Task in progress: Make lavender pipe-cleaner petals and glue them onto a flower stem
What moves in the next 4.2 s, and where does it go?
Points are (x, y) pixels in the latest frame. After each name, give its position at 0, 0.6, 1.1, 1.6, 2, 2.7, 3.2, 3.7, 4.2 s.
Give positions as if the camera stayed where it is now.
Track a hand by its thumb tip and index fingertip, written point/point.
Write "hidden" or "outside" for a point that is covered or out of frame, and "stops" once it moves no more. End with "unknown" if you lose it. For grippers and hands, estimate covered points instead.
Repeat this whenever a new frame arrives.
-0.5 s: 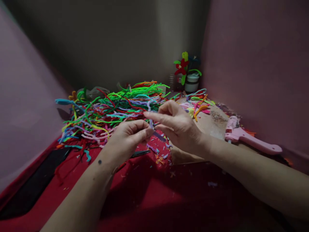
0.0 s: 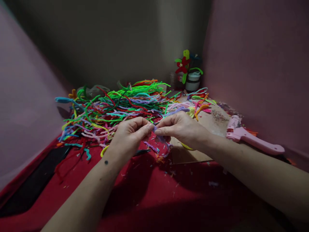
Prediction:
lavender pipe cleaner (petal piece): (154, 130) (157, 121) (158, 125) (159, 127) (158, 127) (158, 120) (158, 123) (159, 122) (160, 125)
left hand: (155, 126)/(152, 134) (158, 130)/(153, 140) (163, 134)/(158, 140) (160, 138)/(161, 139) (162, 138)/(163, 138) (157, 125)/(154, 126) (159, 131)/(158, 131) (166, 132)/(164, 138) (169, 134)/(164, 123)
right hand: (155, 132)/(155, 137) (159, 123)/(163, 126) (158, 126)/(162, 128) (161, 134)/(160, 131) (157, 126)/(162, 130) (161, 120)/(169, 127) (162, 124)/(168, 129) (160, 123)/(164, 128) (159, 125)/(163, 130)

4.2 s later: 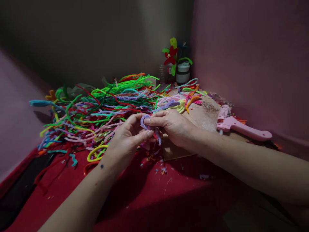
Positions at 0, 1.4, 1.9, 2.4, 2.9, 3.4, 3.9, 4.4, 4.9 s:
lavender pipe cleaner (petal piece): (145, 122) (143, 115) (141, 115) (142, 115) (143, 115) (150, 122) (152, 121) (148, 119) (144, 122)
left hand: (155, 131)/(150, 120) (145, 126)/(142, 128) (145, 127)/(142, 134) (149, 126)/(143, 123) (148, 128)/(149, 127) (150, 130)/(149, 135) (149, 127)/(147, 130) (150, 131)/(144, 138) (142, 123)/(142, 122)
right hand: (145, 122)/(149, 127) (148, 125)/(151, 127) (146, 117)/(152, 120) (147, 120)/(151, 123) (145, 120)/(154, 121) (144, 117)/(150, 124) (145, 115)/(152, 121) (144, 116)/(150, 124) (142, 126)/(147, 130)

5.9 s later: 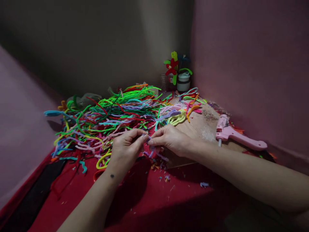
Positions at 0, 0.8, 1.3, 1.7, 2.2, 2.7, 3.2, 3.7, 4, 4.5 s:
lavender pipe cleaner (petal piece): (150, 140) (149, 139) (147, 140) (147, 138) (150, 141) (149, 144) (149, 141) (153, 131) (156, 126) (155, 127)
left hand: (149, 137)/(149, 138) (150, 138)/(148, 141) (147, 136)/(145, 140) (149, 136)/(146, 141) (149, 135)/(148, 139) (150, 139)/(148, 142) (148, 135)/(146, 138) (150, 140)/(150, 144) (145, 131)/(145, 135) (161, 138)/(158, 144)
right hand: (148, 144)/(153, 148) (155, 142)/(154, 148) (154, 142)/(153, 146) (150, 143)/(152, 146) (149, 147)/(153, 153) (148, 150)/(153, 154) (149, 148)/(154, 152) (152, 135)/(159, 140) (153, 130)/(159, 134) (151, 131)/(158, 135)

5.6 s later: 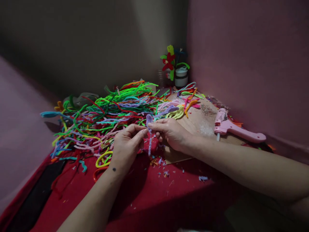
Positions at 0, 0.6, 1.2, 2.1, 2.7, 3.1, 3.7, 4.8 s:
lavender pipe cleaner (petal piece): (149, 124) (151, 129) (151, 130) (149, 127) (150, 129) (150, 126) (152, 127) (155, 125)
left hand: (148, 131)/(147, 134) (154, 134)/(151, 138) (150, 135)/(149, 138) (149, 135)/(147, 135) (151, 133)/(149, 136) (149, 131)/(148, 133) (149, 135)/(148, 132) (148, 138)/(149, 139)
right hand: (148, 125)/(154, 130) (149, 129)/(152, 130) (150, 124)/(152, 132) (148, 131)/(150, 132) (149, 128)/(151, 132) (149, 128)/(151, 130) (151, 133)/(152, 136) (152, 133)/(157, 134)

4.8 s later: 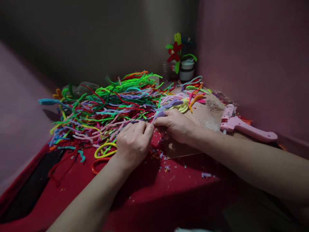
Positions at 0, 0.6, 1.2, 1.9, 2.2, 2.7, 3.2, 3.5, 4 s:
lavender pipe cleaner (petal piece): (157, 117) (155, 120) (165, 110) (189, 89) (189, 79) (185, 90) (184, 92) (183, 92) (190, 82)
left hand: (150, 130)/(150, 132) (151, 131)/(151, 138) (146, 124)/(145, 130) (170, 104)/(167, 108) (169, 96)/(162, 103) (167, 106)/(164, 109) (166, 106)/(162, 109) (165, 107)/(162, 109) (171, 102)/(164, 106)
right hand: (154, 125)/(159, 127) (154, 126)/(157, 129) (154, 122)/(153, 127) (145, 139)/(151, 142) stops

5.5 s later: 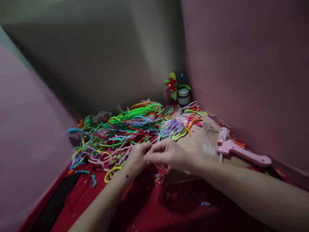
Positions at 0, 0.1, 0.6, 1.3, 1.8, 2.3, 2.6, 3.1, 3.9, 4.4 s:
long lavender pipe cleaner: hidden hidden hidden (132, 122) (127, 116) (120, 108) (117, 116) (131, 82) (139, 136) (137, 136)
left hand: (155, 150)/(157, 155) (151, 150)/(154, 155) (140, 142)/(138, 133) (138, 143)/(137, 135) (124, 141)/(128, 139) (123, 138)/(119, 134) (127, 135)/(121, 123) (135, 135)/(133, 127) (132, 136)/(136, 135) (131, 136)/(136, 136)
right hand: (149, 157)/(155, 163) (157, 135)/(157, 142) (143, 122)/(144, 125) (138, 122)/(138, 123) (127, 133)/(126, 134) (122, 116)/(126, 115) (122, 121)/(127, 120) (136, 78)/(133, 79) (156, 121)/(157, 115) (164, 113)/(161, 112)

